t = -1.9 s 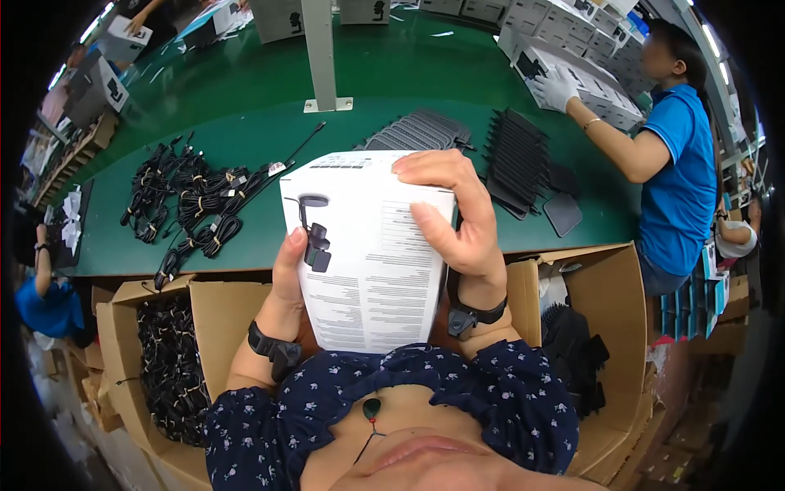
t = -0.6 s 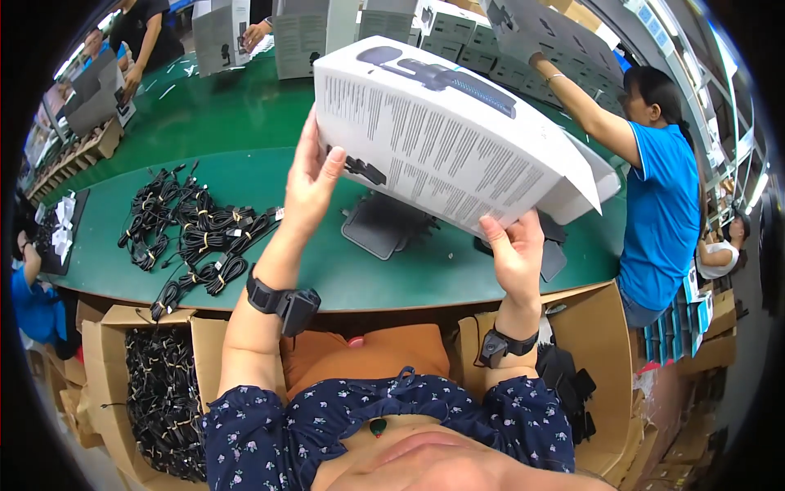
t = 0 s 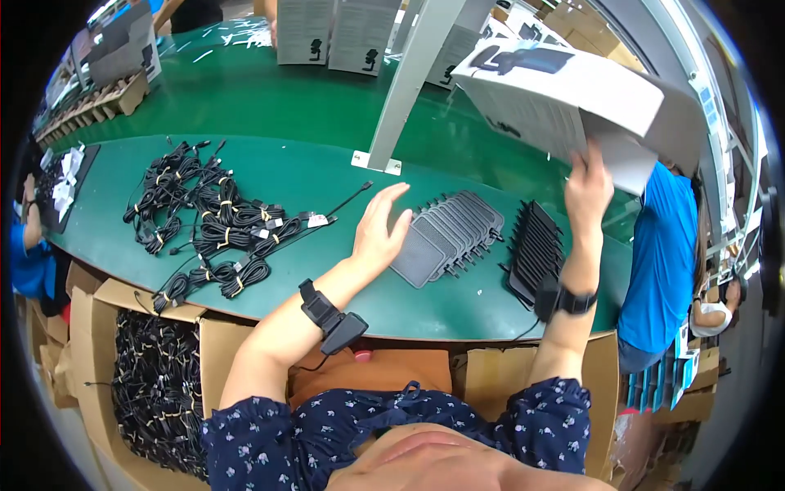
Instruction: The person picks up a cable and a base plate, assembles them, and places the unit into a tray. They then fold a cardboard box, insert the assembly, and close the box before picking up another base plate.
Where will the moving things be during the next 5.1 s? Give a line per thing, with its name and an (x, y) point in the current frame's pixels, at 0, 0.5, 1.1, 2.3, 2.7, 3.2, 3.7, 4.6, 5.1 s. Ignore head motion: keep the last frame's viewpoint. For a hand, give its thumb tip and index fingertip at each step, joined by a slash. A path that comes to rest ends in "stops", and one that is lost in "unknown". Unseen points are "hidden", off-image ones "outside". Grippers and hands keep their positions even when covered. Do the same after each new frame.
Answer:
white printed cardboard product box: (564, 108) (507, 106) (526, 118) stops
left hand: (411, 213)/(407, 186) (399, 224)/(407, 204) (407, 221)/(412, 204) (400, 232)/(406, 220) (396, 232)/(401, 219) (394, 230)/(400, 218) (399, 231)/(404, 218) (401, 232)/(407, 221) (388, 218)/(398, 218)
right hand: (579, 154)/(586, 136) (530, 115)/(526, 90) (445, 215)/(430, 204) (383, 321)/(377, 323) (375, 323)/(375, 324) (375, 323)/(374, 324) (381, 319)/(375, 322) (383, 319)/(378, 321) (368, 321)/(368, 320)

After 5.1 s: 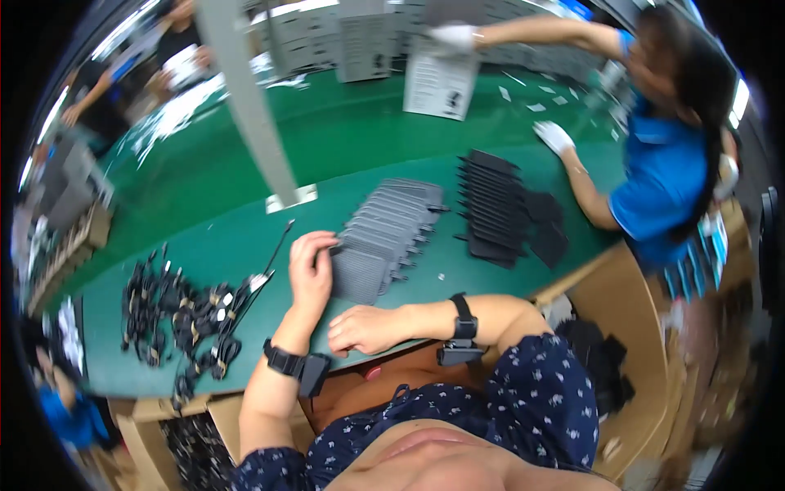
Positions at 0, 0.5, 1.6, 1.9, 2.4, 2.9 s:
left hand: (326, 248)/(334, 244) (323, 249)/(330, 245) (295, 268)/(298, 268) (303, 269)/(306, 272) (311, 276)/(317, 278) (313, 276)/(319, 278)
right hand: (351, 351)/(349, 351) (336, 354)/(338, 354) (329, 352)/(330, 354) (335, 354)/(335, 353) stops

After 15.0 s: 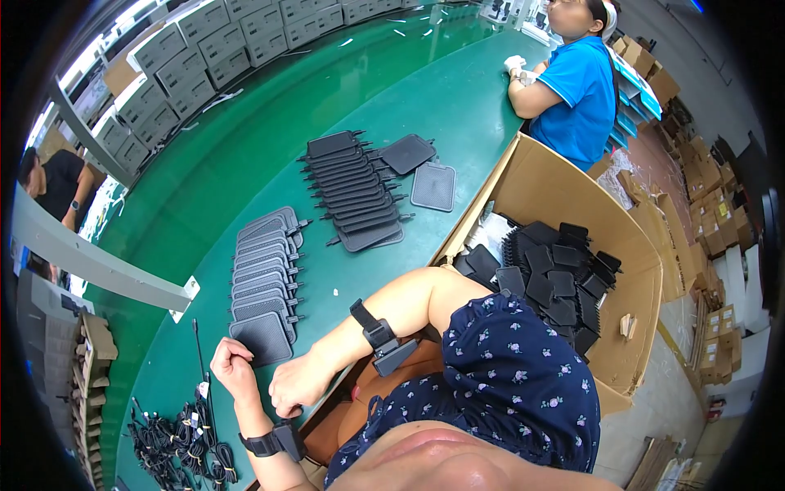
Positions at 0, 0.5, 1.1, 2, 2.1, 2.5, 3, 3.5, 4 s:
left hand: (239, 354)/(247, 355) (239, 355)/(246, 356) (246, 350)/(253, 350) (273, 337)/(278, 340) (272, 338)/(276, 340) (268, 348)/(275, 349) (266, 356)/(273, 355) (257, 353)/(262, 352) (256, 362)/(261, 360)
right hand: (302, 412)/(301, 410) (301, 412)/(301, 410) (312, 401)/(306, 404) (310, 388)/(307, 399) (310, 386)/(307, 400) (308, 400)/(306, 404) (304, 408)/(305, 409) (293, 395)/(298, 410) (296, 397)/(299, 410)

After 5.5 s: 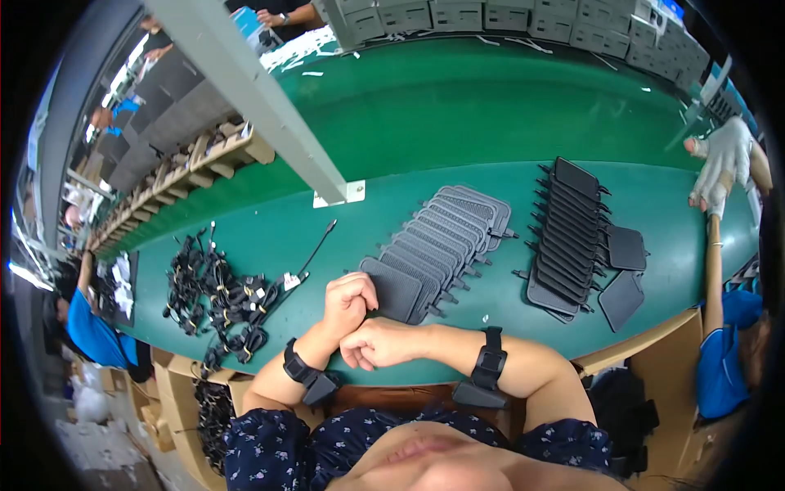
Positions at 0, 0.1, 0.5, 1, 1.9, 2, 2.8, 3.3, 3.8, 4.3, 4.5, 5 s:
left hand: (363, 301)/(375, 305) (358, 297)/(370, 300) (352, 292)/(365, 293) (354, 292)/(368, 295) (355, 293)/(368, 295) (355, 293)/(368, 295) (355, 293)/(368, 296) (354, 292)/(368, 294) (358, 293)/(370, 297) (360, 287)/(371, 290) (353, 277)/(363, 273) (403, 283)/(389, 234)
right hand: (366, 353)/(362, 363) (363, 353)/(358, 363) (355, 353)/(350, 361) (357, 353)/(351, 362) (354, 351)/(352, 362) (354, 351)/(352, 362) (353, 352)/(352, 362) (357, 348)/(350, 360) (361, 352)/(355, 362) (359, 345)/(350, 356) (355, 348)/(347, 358) (374, 340)/(360, 350)

